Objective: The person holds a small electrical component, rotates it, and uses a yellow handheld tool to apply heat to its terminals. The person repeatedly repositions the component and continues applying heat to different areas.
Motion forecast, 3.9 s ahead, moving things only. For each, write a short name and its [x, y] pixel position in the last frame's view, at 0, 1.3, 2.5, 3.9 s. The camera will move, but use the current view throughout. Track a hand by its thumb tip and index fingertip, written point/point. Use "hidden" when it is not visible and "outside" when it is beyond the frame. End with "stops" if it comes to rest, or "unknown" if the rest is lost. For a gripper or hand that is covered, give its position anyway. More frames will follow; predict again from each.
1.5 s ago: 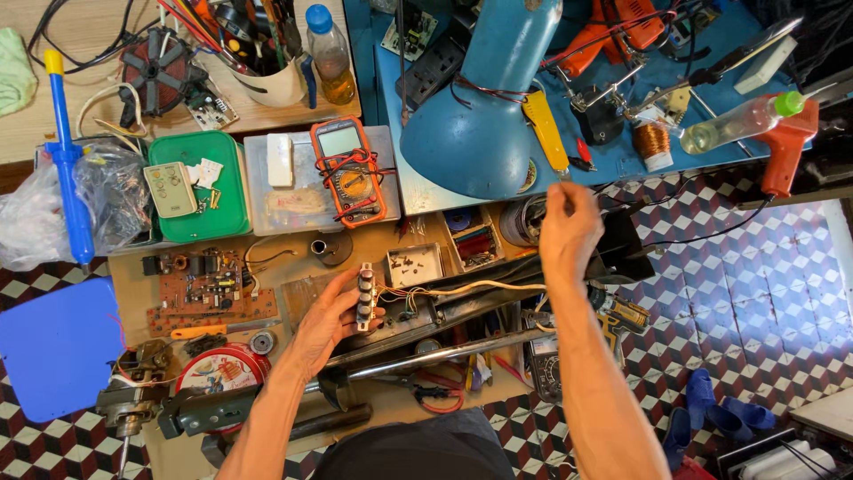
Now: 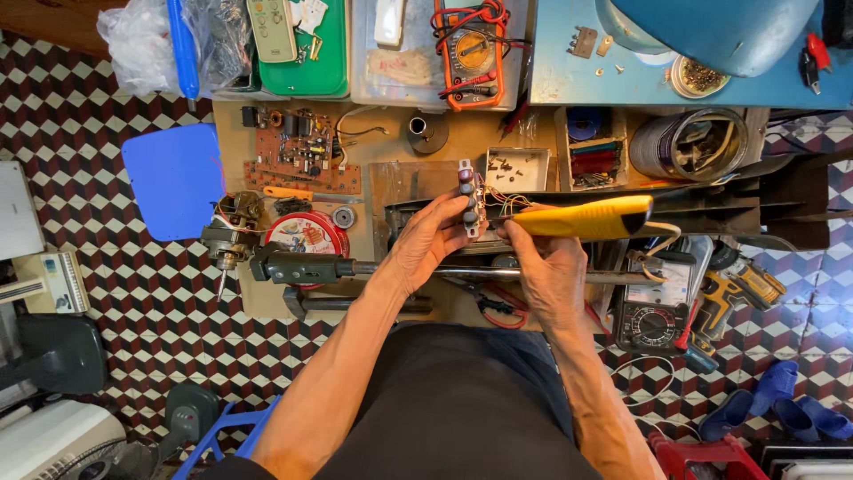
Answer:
yellow utility knife: [581, 219] [544, 222] [529, 208] [541, 205]
left hand: [458, 201]/[475, 190] [473, 232]/[473, 198] [472, 225]/[472, 197] [471, 224]/[477, 214]
right hand: [511, 226]/[518, 215] [495, 231]/[501, 221] [490, 223]/[500, 211] [493, 221]/[509, 211]

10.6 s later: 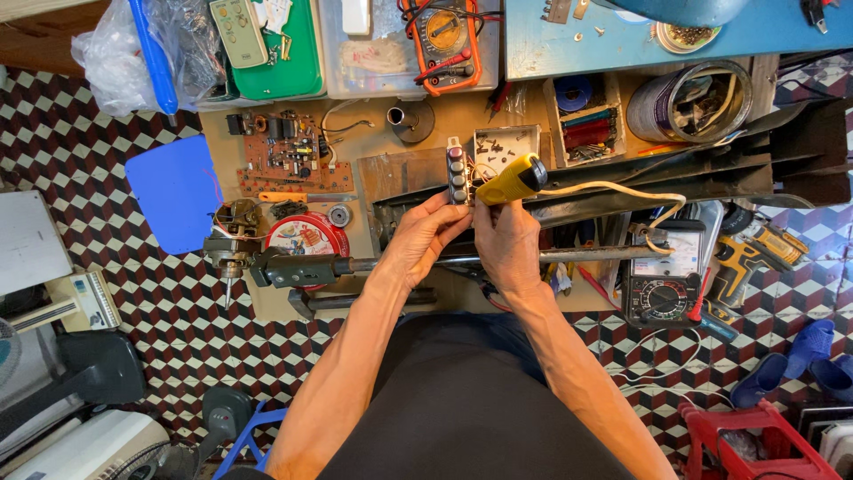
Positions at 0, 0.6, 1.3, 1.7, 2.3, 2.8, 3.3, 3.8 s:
yellow utility knife: [512, 181] [514, 176] [514, 176] [514, 177] [532, 166] [520, 162] stops
right hand: [479, 200]/[489, 189] [479, 198]/[490, 189] [480, 199]/[492, 188] [480, 199]/[492, 187] [486, 189]/[502, 178] [484, 188]/[495, 179] stops

